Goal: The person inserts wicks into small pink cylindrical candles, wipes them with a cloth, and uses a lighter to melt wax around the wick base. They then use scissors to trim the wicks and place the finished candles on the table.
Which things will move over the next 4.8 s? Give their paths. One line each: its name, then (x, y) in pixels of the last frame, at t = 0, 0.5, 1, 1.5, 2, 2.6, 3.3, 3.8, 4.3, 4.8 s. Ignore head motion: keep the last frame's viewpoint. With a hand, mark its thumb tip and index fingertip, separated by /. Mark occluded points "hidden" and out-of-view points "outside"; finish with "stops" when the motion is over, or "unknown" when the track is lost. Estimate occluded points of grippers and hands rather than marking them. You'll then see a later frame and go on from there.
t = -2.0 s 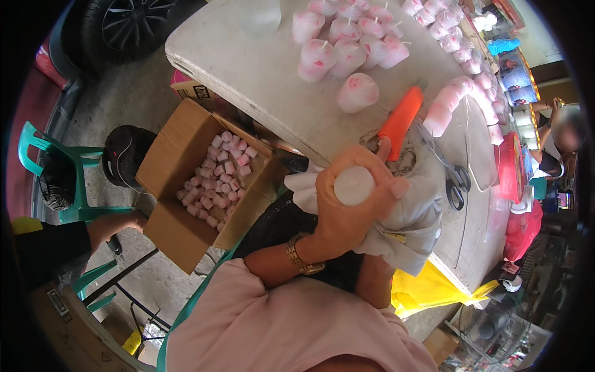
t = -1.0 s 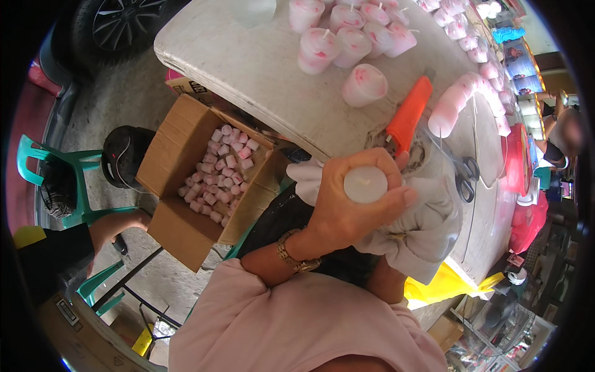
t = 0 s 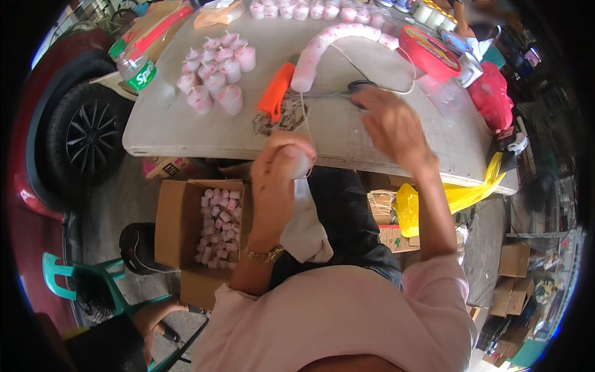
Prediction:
small pink candle: (297, 163) (312, 167) (331, 180) (336, 183) (326, 191) (268, 206) (231, 229) (242, 228) (242, 227) (250, 207)
black-handled scissors: (351, 91) (402, 106) (436, 178) (478, 181) (394, 155) (319, 239) (317, 244) (292, 229) (291, 227) (380, 114)
left hand: (291, 149)/(307, 152) (337, 168)/(323, 145) (339, 174)/(330, 171) (342, 171)/(333, 172) (338, 179)/(322, 177) (272, 206)/(264, 192) (223, 218)/(260, 175) (232, 215)/(274, 176) (234, 214)/(278, 175) (256, 206)/(269, 164)
right hand: (369, 118)/(361, 104) (402, 98)/(407, 97) (458, 171)/(469, 137) (409, 158)/(427, 157) (399, 146)/(387, 146) (347, 259)/(310, 247) (326, 273)/(309, 236) (299, 258)/(284, 226) (300, 259)/(283, 227) (390, 141)/(389, 113)

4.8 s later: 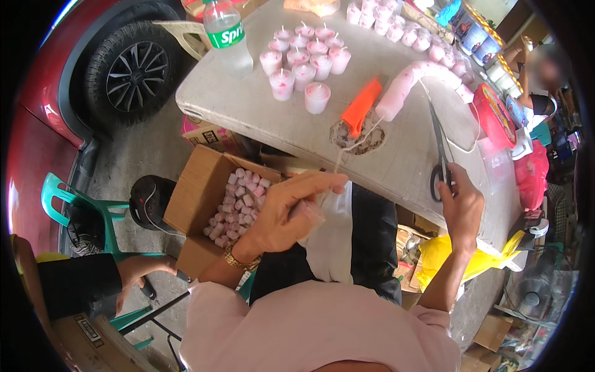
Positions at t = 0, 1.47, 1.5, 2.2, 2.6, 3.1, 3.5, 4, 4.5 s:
small pink candle: (308, 215) (319, 67) (319, 65) (322, 54) stops
pink candles threaded on a wick string: (423, 70) (423, 70) (423, 70) (427, 69) (430, 70) (440, 80) (447, 93) (439, 93) (434, 93)
cluster of small pink candles: (304, 56) (317, 40) (318, 38) (317, 35) (320, 29) (321, 35) stops
left hand: (313, 216)/(339, 178) (330, 82)/(294, 30) (332, 79)/(296, 29) (336, 69)/(286, 20) (344, 69)/(316, 19) (429, 212)/(443, 193) (421, 213)/(423, 212) (415, 215)/(417, 212) (413, 208)/(411, 203)
right hand: (441, 191)/(450, 165) (333, 71)/(342, 49) (334, 69)/(343, 49) (349, 53)/(366, 46) (365, 51)/(360, 42) (442, 215)/(448, 201) (445, 206)/(453, 203) (421, 216)/(429, 217) (418, 210)/(432, 202)

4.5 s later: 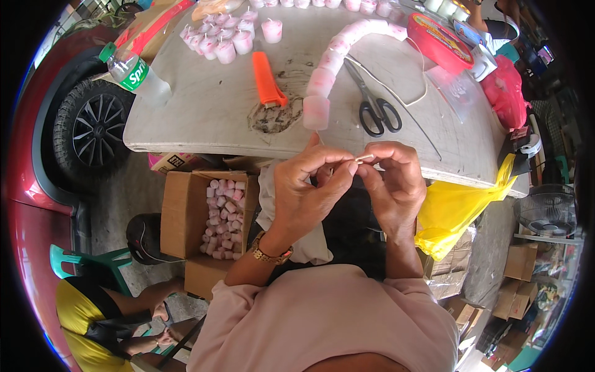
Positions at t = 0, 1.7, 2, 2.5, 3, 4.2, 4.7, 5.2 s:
small pink candle: (316, 113) (316, 113) (316, 113) (316, 113) (316, 113) (255, 202) (248, 174) (258, 168)
pink candles threaded on a wick string: (346, 39) (341, 43) (342, 37) (335, 39) (327, 43) (292, 58) (290, 53) (287, 61)
left hand: (352, 165)/(349, 161) (329, 167)/(336, 159) (328, 165)/(346, 151) (313, 159)/(323, 149) (312, 161)/(316, 150) (254, 213)/(258, 171) (280, 152)/(257, 146) (283, 150)/(274, 154)
right hand: (360, 165)/(370, 153) (348, 159)/(351, 150) (359, 154)/(360, 145) (363, 162)/(370, 147) (344, 171)/(346, 160) (313, 158)/(288, 154) (316, 136)/(305, 135) (315, 148)/(314, 163)

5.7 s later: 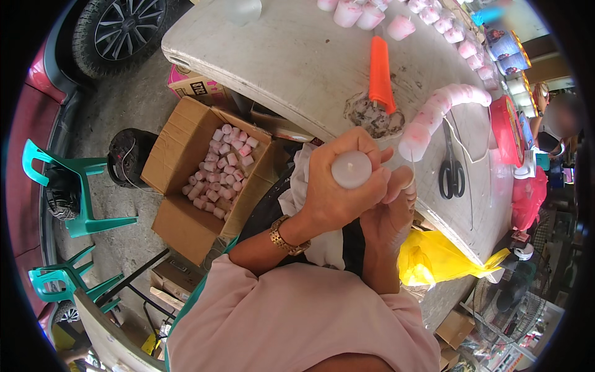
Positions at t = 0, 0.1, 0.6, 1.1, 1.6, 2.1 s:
small pink candle: (351, 169) (351, 168) (351, 164) (354, 171) (376, 199) (371, 201)
black-handled scissors: (451, 167) (451, 167) (451, 167) (451, 167) (449, 162) (472, 182)
pink candles threaded on a wick string: (443, 98) (441, 97) (441, 98) (474, 108) (463, 112) (463, 112)
left hand: (385, 171)/(371, 171) (385, 169)/(371, 169) (383, 167)/(372, 167) (342, 151)/(356, 158) (378, 176)/(382, 190) (364, 188)/(382, 192)
right hand: (395, 181)/(391, 202) (392, 178)/(390, 200) (387, 178)/(388, 199) (400, 202)/(389, 184) (450, 173)/(464, 157) (461, 189)/(472, 186)

